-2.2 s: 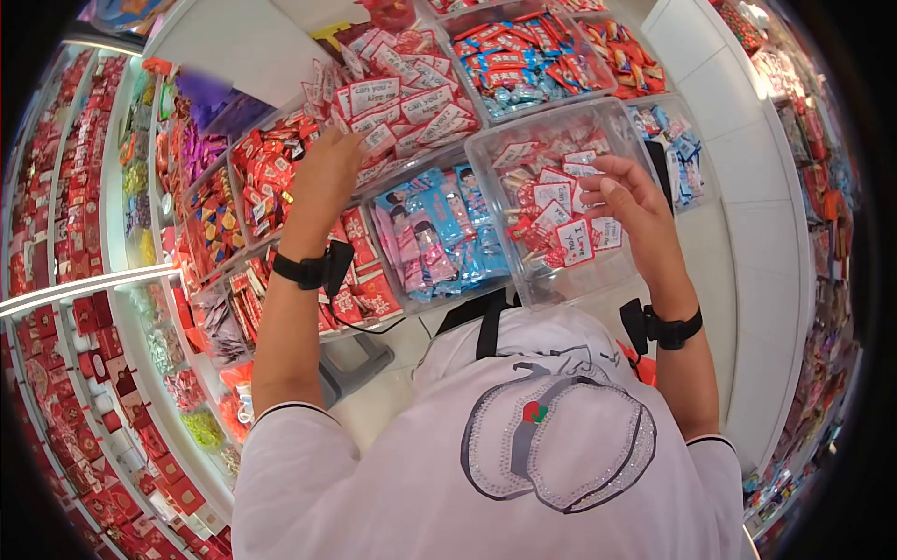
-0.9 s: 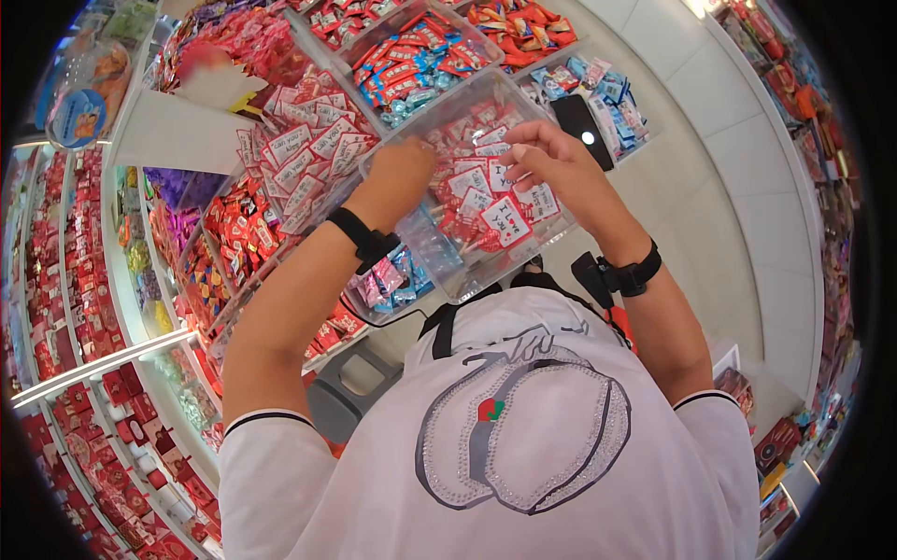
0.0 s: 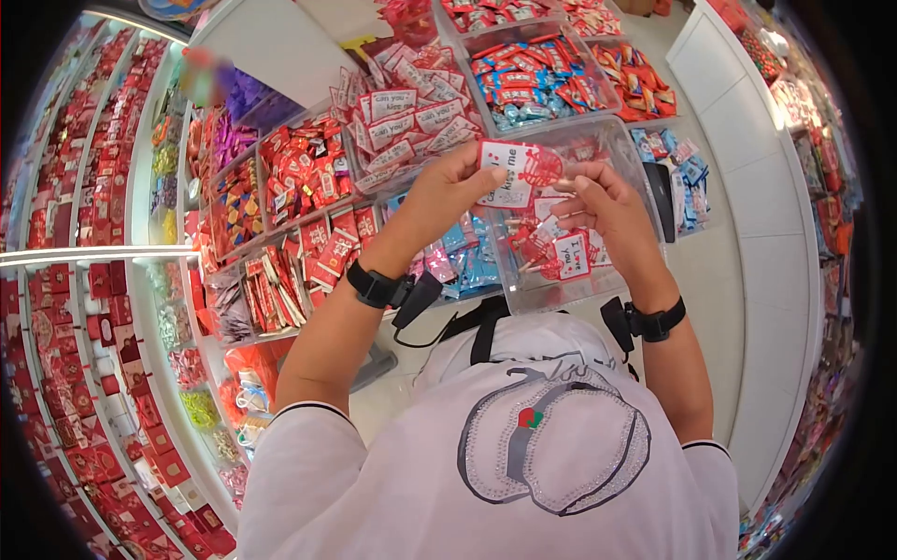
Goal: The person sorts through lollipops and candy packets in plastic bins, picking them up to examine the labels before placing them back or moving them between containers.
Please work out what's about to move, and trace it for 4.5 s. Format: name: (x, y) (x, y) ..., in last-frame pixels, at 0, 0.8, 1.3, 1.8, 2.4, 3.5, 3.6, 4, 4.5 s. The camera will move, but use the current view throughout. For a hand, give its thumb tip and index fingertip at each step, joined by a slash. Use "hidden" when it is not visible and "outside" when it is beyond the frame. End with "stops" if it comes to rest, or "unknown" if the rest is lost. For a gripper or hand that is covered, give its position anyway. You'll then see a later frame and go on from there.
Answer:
'can you kiss me' lollipop packet: (516, 174) (342, 145) (355, 150) hidden hidden hidden hidden hidden hidden
'I Love you' lollipop packet: (568, 256) (568, 256) (568, 256) (568, 256) (568, 256) (587, 225) (591, 197) (587, 166) (547, 161)
left hand: (504, 172)/(509, 160) (322, 143)/(331, 133) (334, 147)/(345, 139) (354, 129)/(363, 111) (561, 225)/(573, 197) (577, 211)/(575, 200) (579, 188)/(576, 180) (566, 165)/(562, 159) (531, 149)/(529, 151)
right hand: (581, 175)/(568, 173) (593, 177)/(582, 174) (583, 175)/(571, 175) (618, 175)/(603, 173) (681, 200)/(667, 193) (671, 199)/(661, 191) (660, 196)/(654, 182) (589, 189)/(580, 168) (547, 199)/(544, 177)

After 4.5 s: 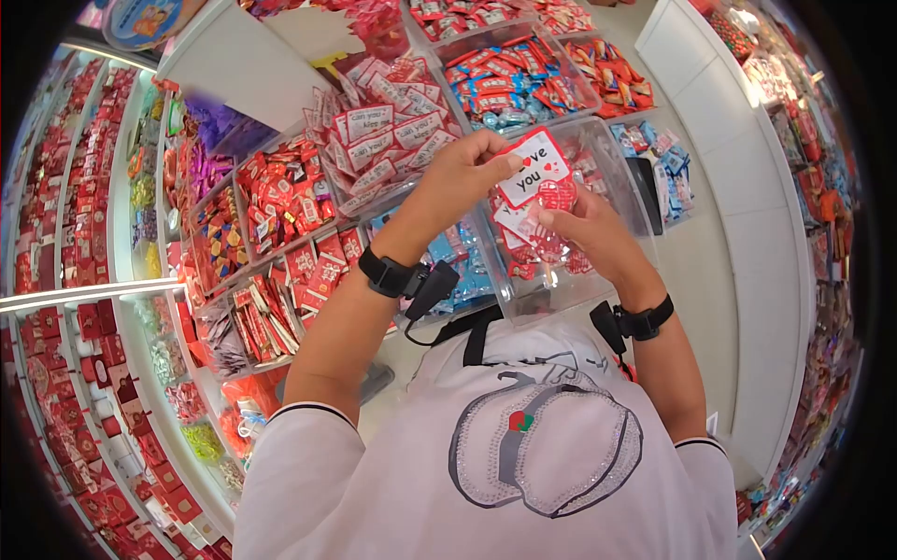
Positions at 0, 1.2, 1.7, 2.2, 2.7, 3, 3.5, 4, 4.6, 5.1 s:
lollipop packet with Chinese text: (520, 221) (553, 204) (546, 199) (529, 186) (515, 206) (450, 155) (310, 127) hidden hidden hidden
left hand: (519, 162)/(515, 164) (317, 74)/(319, 68) (331, 87)/(337, 76) (502, 171)/(506, 166) (483, 201)/(513, 179) (410, 144)/(433, 127) (296, 119)/(301, 109) (314, 135)/(327, 127) (333, 145)/(345, 139) (501, 204)/(498, 190)
right hand: (539, 213)/(532, 188) (563, 205)/(560, 183) (555, 206)/(552, 188) (538, 190)/(539, 174) (536, 195)/(517, 195) (529, 194)/(513, 195) (538, 194)/(523, 192) (546, 197)/(530, 186) (545, 199)/(530, 188) (535, 199)/(524, 191)

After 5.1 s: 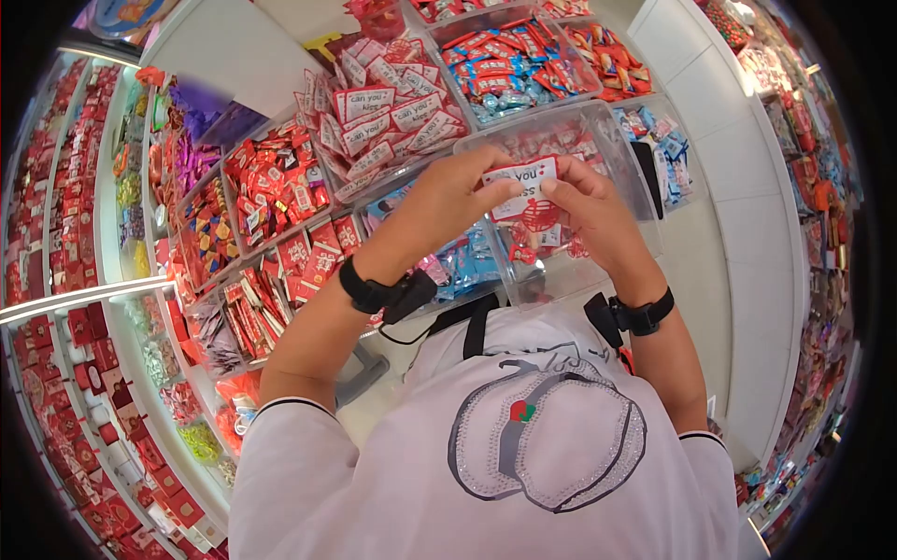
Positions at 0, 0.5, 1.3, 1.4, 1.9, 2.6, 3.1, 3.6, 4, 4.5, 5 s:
'can you kiss me' lollipop packet: (524, 193) (343, 110) hidden hidden hidden hidden hidden hidden hidden hidden hidden
'can you kiss me' lollipop packet: hidden (589, 235) (589, 235) (589, 235) (589, 235) (589, 235) (602, 233) (568, 171) (547, 184) (400, 97) (408, 95)
'I Love you' lollipop packet: hidden hidden hidden hidden (610, 211) hidden hidden (542, 214) (531, 232) (543, 203) (544, 195)
left hand: (512, 186)/(507, 173) (327, 113)/(322, 107) (344, 144)/(339, 137) (347, 144)/(344, 137) (435, 106)/(422, 87) (589, 231)/(600, 190) (606, 229)/(600, 213) (548, 156)/(546, 171) (518, 169)/(512, 161) (382, 101)/(381, 104) (396, 102)/(393, 90)
right hand: (546, 181)/(534, 173) (574, 179)/(557, 173) (580, 177)/(563, 172) (598, 168)/(580, 163) (677, 181)/(660, 174) (685, 209)/(672, 200) (684, 202)/(671, 193) (627, 174)/(599, 156) (567, 196)/(547, 188) (565, 188)/(554, 182) (567, 184)/(555, 178)

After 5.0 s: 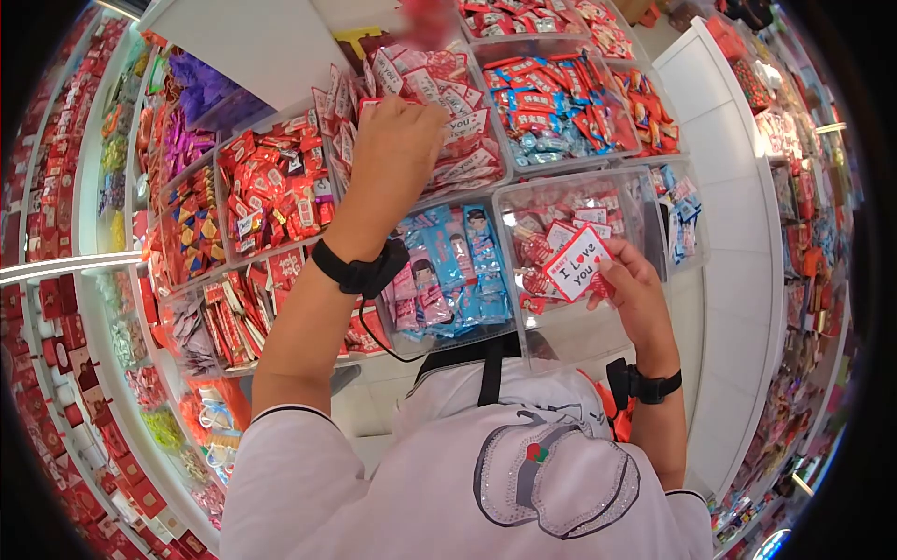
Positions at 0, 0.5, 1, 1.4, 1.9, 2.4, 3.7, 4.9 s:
'I Love you' lollipop packet: (579, 266) (579, 263) (580, 263) (572, 253) (329, 74) (348, 103) hidden hidden
left hand: (443, 134)/(443, 120) (439, 140)/(440, 131) (465, 146)/(462, 126) (572, 257)/(563, 242) (308, 76)/(306, 67) (334, 93)/(342, 85) (599, 235)/(613, 203) (581, 263)/(587, 255)
right hand: (605, 260)/(592, 249) (606, 257)/(594, 247) (607, 259)/(596, 244) (599, 253)/(588, 233) (614, 253)/(601, 235) (612, 258)/(599, 241) (684, 268)/(671, 255) (673, 276)/(661, 262)

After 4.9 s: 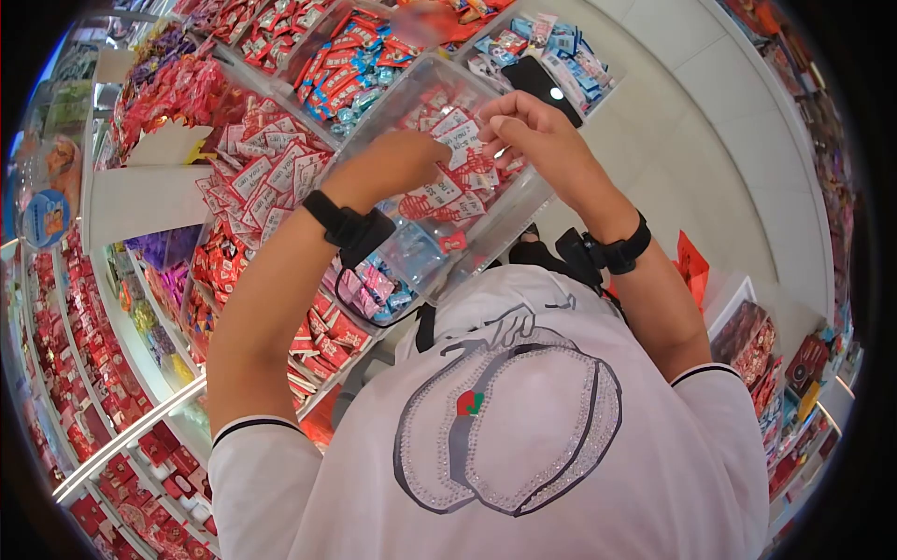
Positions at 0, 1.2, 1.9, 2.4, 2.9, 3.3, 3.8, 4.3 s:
'can you kiss me' lollipop packet: hidden (356, 177) (348, 203) (181, 230) (195, 237) (212, 259) (218, 250) (235, 243)
'can you kiss me' lollipop packet: hidden (390, 205) (401, 208) (404, 179) (409, 181) (406, 186) (403, 189) (398, 192)
left hand: (431, 177)/(439, 165) (325, 179)/(359, 159) (342, 208)/(349, 190) (173, 243)/(172, 232) (180, 245)/(178, 237) (196, 262)/(197, 254) (204, 251)/(205, 245) (225, 245)/(226, 237)
right hand: (495, 122)/(484, 118) (390, 193)/(387, 184) (407, 185)/(398, 166) (418, 169)/(402, 152) (426, 168)/(413, 161) (422, 169)/(410, 165) (418, 173)/(405, 169) (415, 176)/(404, 170)

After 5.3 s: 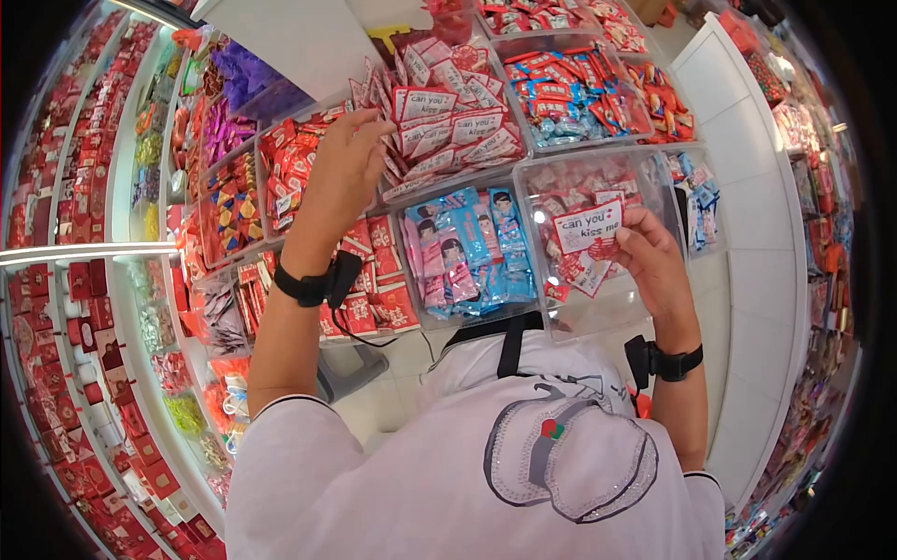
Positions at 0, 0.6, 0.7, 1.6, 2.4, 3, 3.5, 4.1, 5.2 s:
'can you kiss me' lollipop packet: (590, 230) (536, 195) (458, 143) (412, 139) (423, 144) hidden hidden hidden hidden
'can you kiss me' lollipop packet: hidden hidden hidden (606, 220) (606, 220) (606, 220) hidden hidden (593, 158)
left hand: (378, 147)/(390, 124) (523, 215)/(518, 190) (452, 157)/(444, 136) (396, 138)/(400, 122) (407, 150)/(407, 141) (567, 155)/(553, 126) (613, 236)/(641, 225) (596, 226)/(621, 218) (587, 163)/(586, 151)
right hand: (622, 228)/(617, 220) (608, 229)/(596, 213) (621, 227)/(608, 210) (620, 227)/(606, 216) (625, 238)/(612, 227) (710, 233)/(695, 221) (721, 254)/(711, 241) (717, 252)/(705, 240) (662, 213)/(644, 208)

